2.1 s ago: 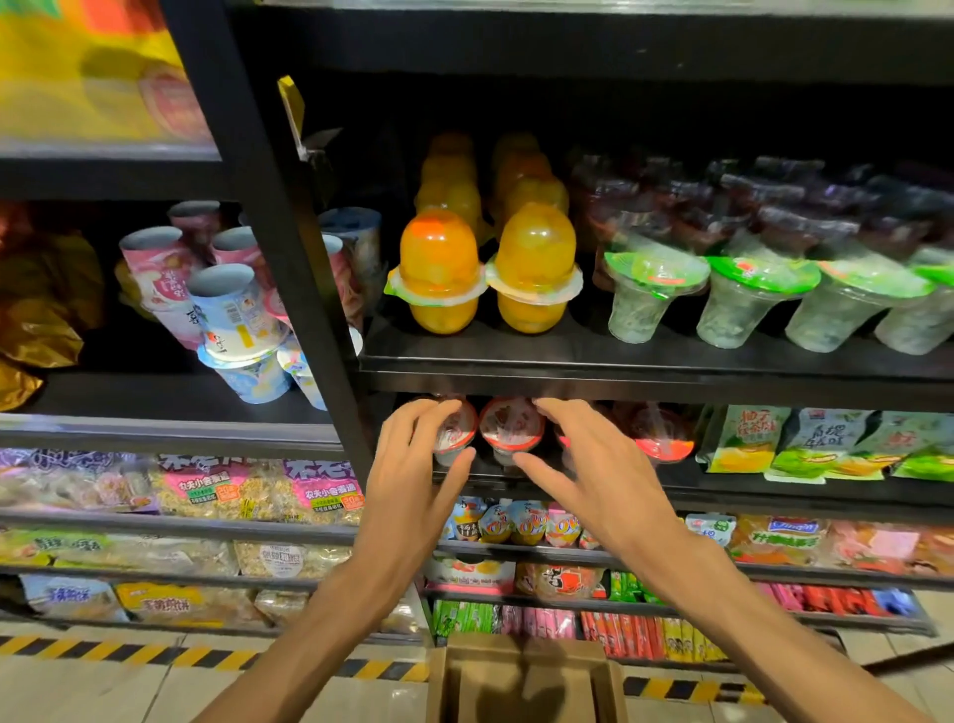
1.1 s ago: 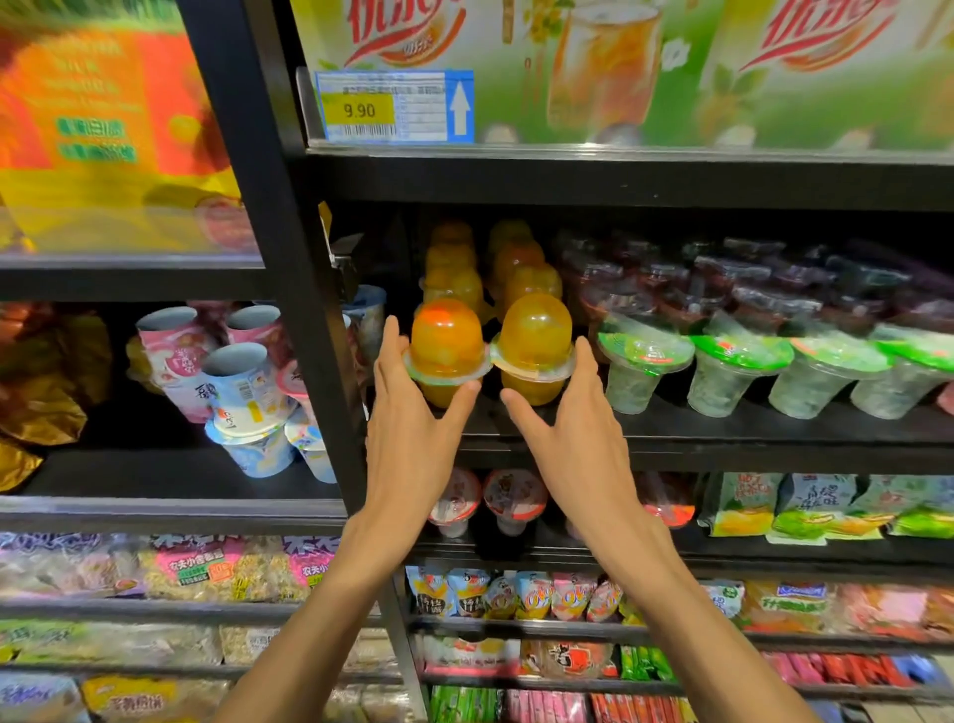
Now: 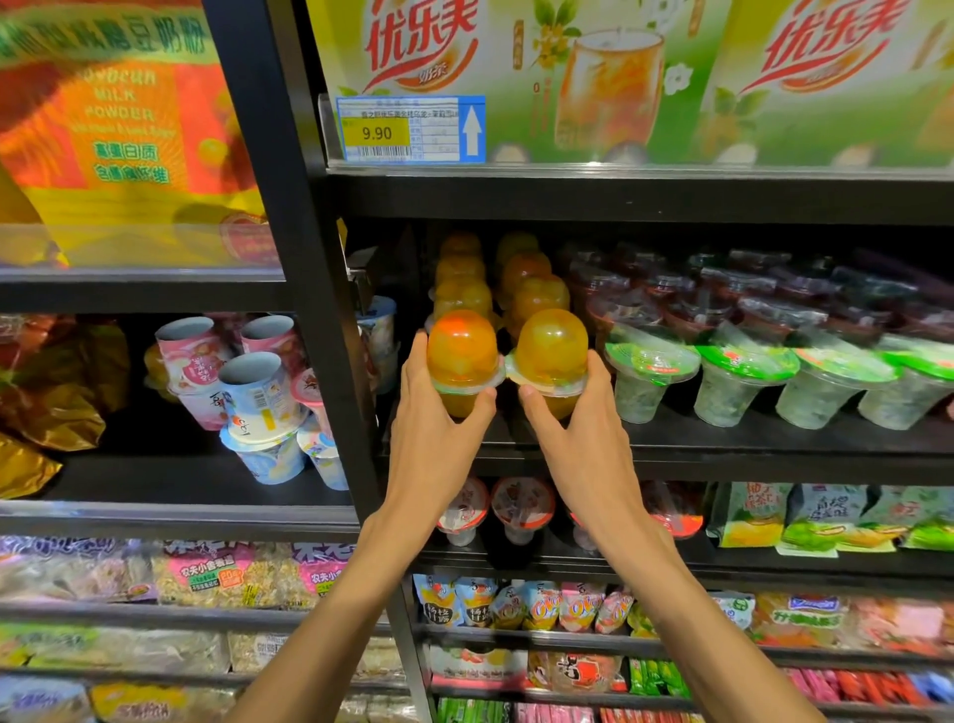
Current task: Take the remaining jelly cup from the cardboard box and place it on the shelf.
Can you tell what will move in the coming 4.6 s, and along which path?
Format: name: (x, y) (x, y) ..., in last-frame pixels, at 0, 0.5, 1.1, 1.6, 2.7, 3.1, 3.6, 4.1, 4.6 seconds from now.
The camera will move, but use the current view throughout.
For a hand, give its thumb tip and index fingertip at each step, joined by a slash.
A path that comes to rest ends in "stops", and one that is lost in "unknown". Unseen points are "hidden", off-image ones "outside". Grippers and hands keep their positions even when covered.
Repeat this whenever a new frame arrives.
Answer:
left hand: (491, 385)/(421, 327) (505, 416)/(427, 337) (682, 447)/(649, 361) (699, 422)/(660, 335) (670, 406)/(644, 324) (698, 448)/(669, 365) (839, 491)/(811, 399) (899, 455)/(869, 361) (871, 417)/(832, 338)
right hand: (525, 383)/(582, 344) (531, 419)/(604, 345) (706, 459)/(751, 384) (741, 423)/(814, 344) (723, 415)/(808, 327) (764, 457)/(850, 359) (871, 486)/(941, 401) outside (941, 418)/outside

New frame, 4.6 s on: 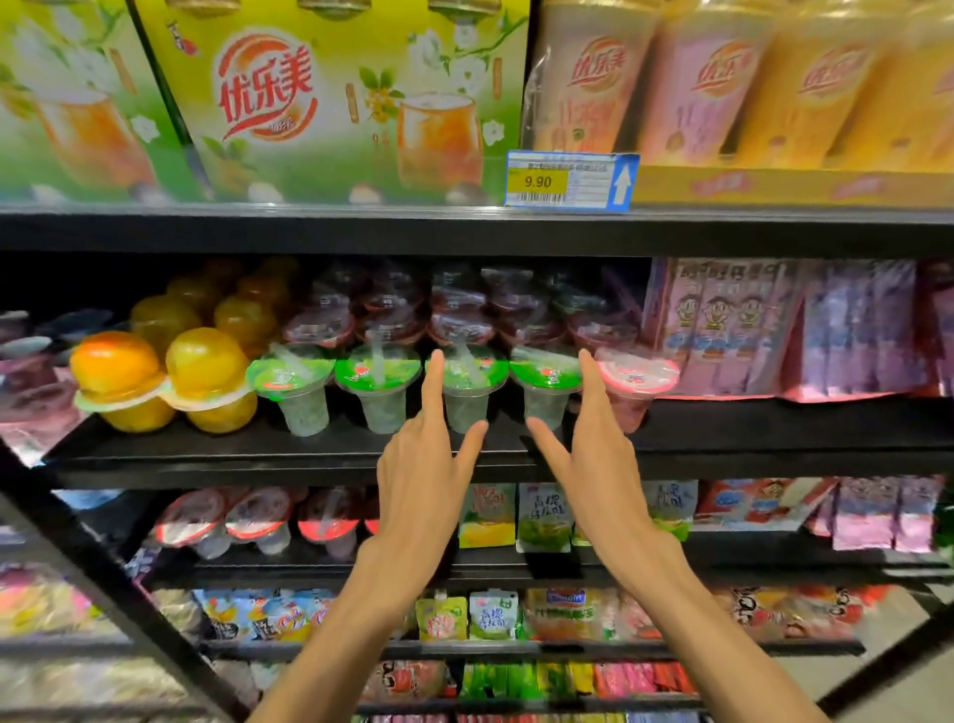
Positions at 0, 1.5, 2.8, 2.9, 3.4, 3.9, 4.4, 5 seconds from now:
left hand: (478, 421)/(423, 350) (525, 453)/(491, 382) (545, 418)/(524, 350) (545, 418)/(524, 350) (543, 417)/(520, 348) (547, 416)/(519, 346) (559, 438)/(531, 367) (549, 514)/(526, 442)
right hand: (533, 419)/(589, 347) (614, 450)/(655, 383) (627, 402)/(659, 345) (626, 403)/(659, 346) (624, 417)/(661, 351) (621, 417)/(675, 344) (619, 423)/(682, 337) (618, 506)/(679, 412)

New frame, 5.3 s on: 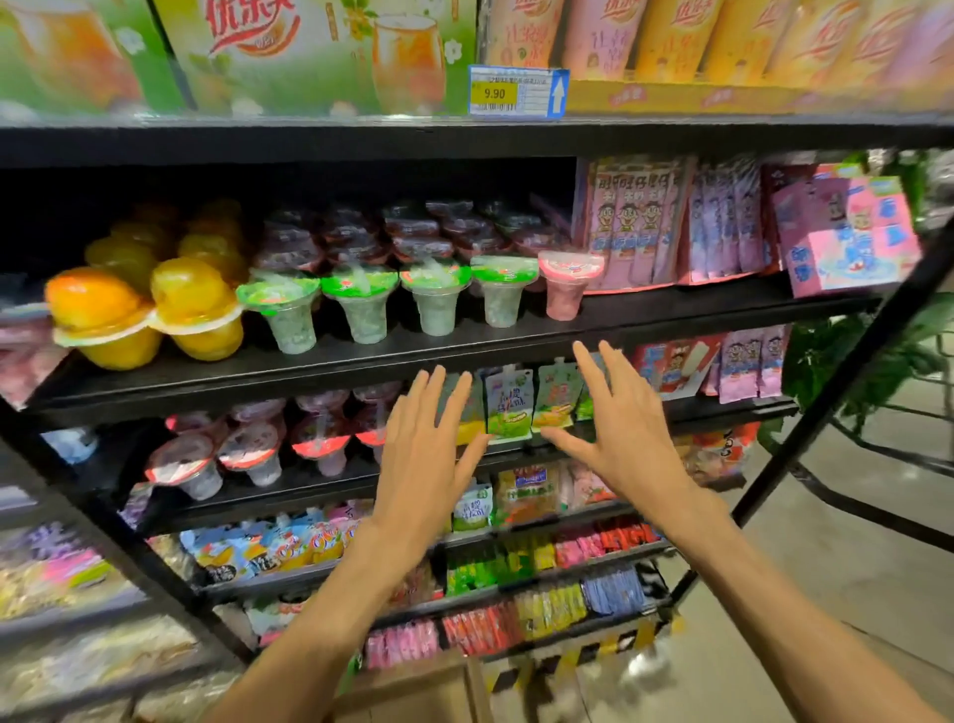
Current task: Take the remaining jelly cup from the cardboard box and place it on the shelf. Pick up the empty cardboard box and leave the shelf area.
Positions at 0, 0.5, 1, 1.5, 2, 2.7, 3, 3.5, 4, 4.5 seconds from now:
open brown cardboard box: (410, 696) (410, 696) (410, 696) (410, 696) (410, 696) (383, 720) (384, 716) (411, 669) (487, 679) outside
left hand: (482, 432)/(459, 377) (387, 560)/(371, 503) (334, 684)/(313, 646) outside outside outside outside outside/(315, 690) outside/(358, 657) (551, 634)/(554, 567)
right hand: (545, 425)/(582, 345) (446, 568)/(477, 478) (422, 669)/(433, 586) outside/(440, 679) outside/(461, 710) outside/(483, 703) outside/(490, 694) (532, 715)/(531, 658) outside/(647, 696) outside

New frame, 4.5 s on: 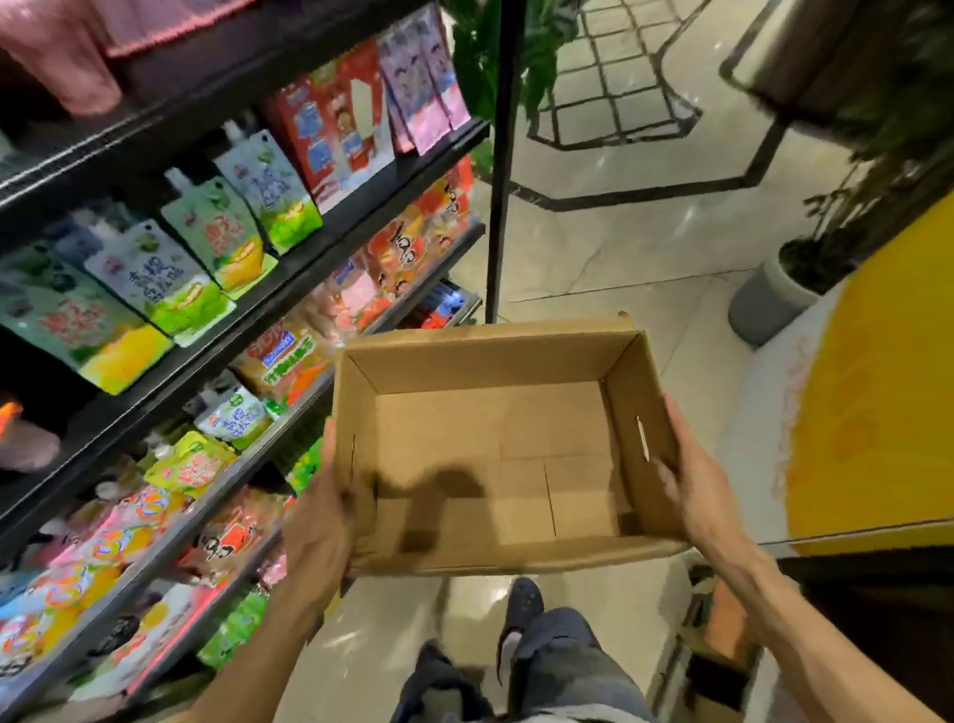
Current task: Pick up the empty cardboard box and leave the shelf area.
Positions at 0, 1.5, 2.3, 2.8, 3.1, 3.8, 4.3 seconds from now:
open brown cardboard box: (504, 452) (769, 96) (766, 11) outside outside outside outside
left hand: (363, 471)/(328, 416) (697, 46)/outside outside outside outside outside outside
right hand: (655, 462)/(672, 396) (883, 135)/(939, 75) (852, 11)/outside outside outside outside outside

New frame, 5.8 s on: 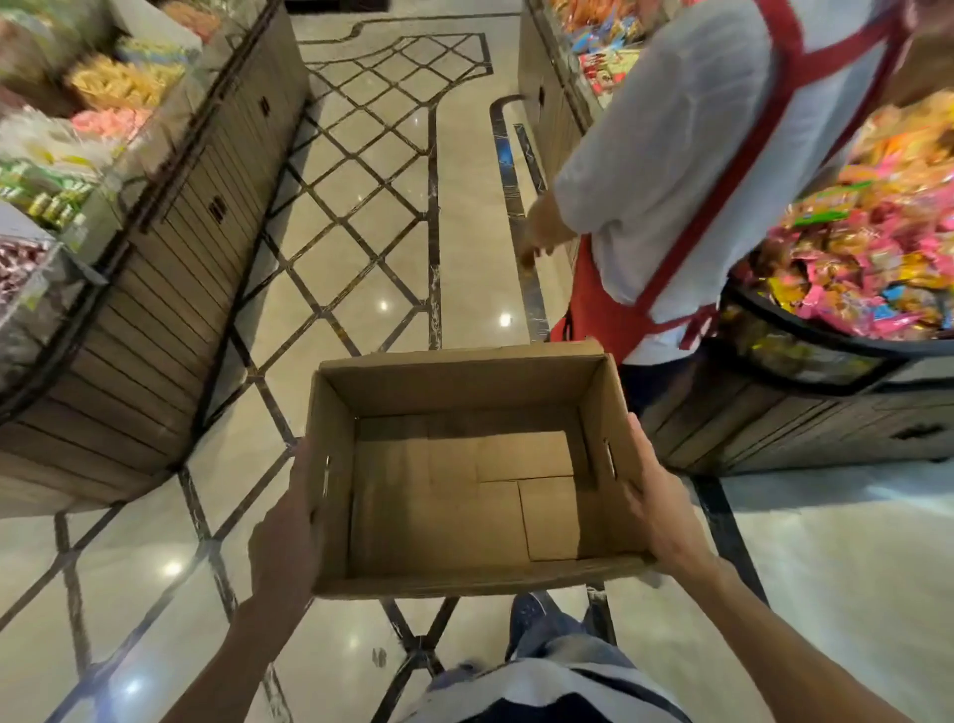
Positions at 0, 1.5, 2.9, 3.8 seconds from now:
open brown cardboard box: (471, 474) (605, 292) (561, 359) (570, 379)
left hand: (319, 512)/(299, 446) (520, 257)/(533, 219) (530, 322)/(553, 308) (541, 342)/(562, 331)
right hand: (615, 475)/(637, 407) (687, 353)/(730, 323) (575, 404)/(595, 414) (575, 426)/(597, 432)

